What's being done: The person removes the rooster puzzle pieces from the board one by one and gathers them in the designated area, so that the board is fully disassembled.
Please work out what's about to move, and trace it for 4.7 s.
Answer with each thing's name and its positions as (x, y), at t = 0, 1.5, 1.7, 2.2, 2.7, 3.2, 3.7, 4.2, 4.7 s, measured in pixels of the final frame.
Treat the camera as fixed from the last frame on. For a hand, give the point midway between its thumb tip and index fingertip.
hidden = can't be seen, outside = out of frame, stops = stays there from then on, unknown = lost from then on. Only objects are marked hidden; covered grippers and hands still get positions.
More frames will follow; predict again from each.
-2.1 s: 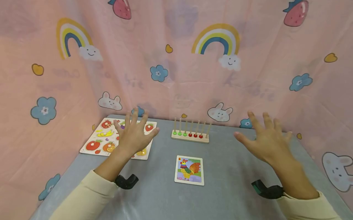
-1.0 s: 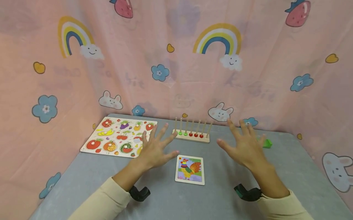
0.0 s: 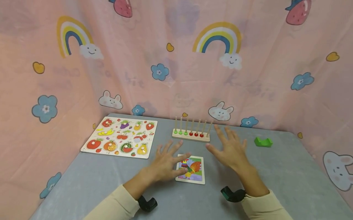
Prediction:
left hand: (194, 161) (194, 171) stops
right hand: (215, 134) (196, 144) (191, 147) (189, 156) stops

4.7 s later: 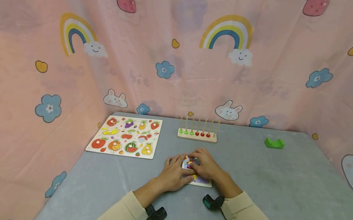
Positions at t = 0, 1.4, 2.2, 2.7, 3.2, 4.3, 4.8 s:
rooster head puzzle piece: (190, 161) (223, 146) (237, 148) (235, 153) (233, 157) stops
right hand: (194, 159) (230, 145) (244, 147) (242, 151) (240, 155) (239, 143) (223, 143)

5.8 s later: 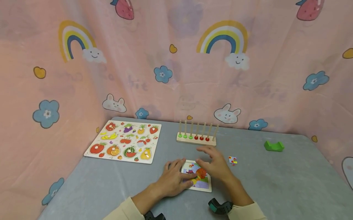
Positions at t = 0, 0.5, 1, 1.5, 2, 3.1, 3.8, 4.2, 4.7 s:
light blue puzzle piece: (196, 167) (196, 167) (196, 167) (196, 167) (196, 167) (196, 166) (196, 164) (196, 158) (210, 154)
right hand: (201, 154) (198, 161) (199, 166) (199, 166) (199, 166) (199, 165) (200, 162) (202, 157) (217, 153)

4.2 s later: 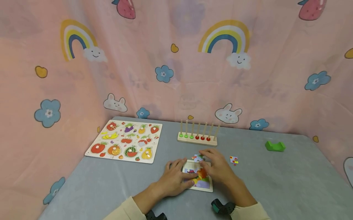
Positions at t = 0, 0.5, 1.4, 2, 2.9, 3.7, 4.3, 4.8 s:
light blue puzzle piece: (197, 158) (212, 154) (246, 150) (254, 152) (251, 162) stops
right hand: (204, 156) (218, 153) (252, 149) (260, 151) (257, 160) (257, 159) (261, 146) (250, 141)

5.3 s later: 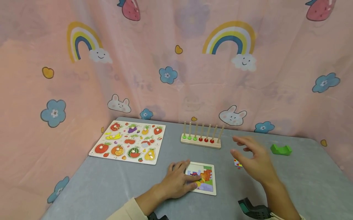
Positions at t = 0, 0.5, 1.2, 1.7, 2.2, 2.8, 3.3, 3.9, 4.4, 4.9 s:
right hand: (236, 144) (222, 150) (212, 162) (209, 168) (210, 170) (210, 170) (210, 170) (209, 170) (210, 169) (213, 169)

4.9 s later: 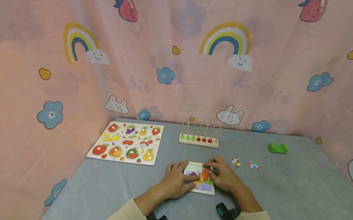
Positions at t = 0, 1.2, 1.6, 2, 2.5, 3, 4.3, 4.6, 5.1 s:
green and orange tail puzzle piece: (206, 170) (234, 155) (252, 153) (268, 156) (274, 161) (274, 167) hidden hidden (277, 173)
right hand: (211, 168) (239, 154) (257, 153) (273, 154) (278, 159) (278, 164) (260, 157) (255, 158) (238, 159)

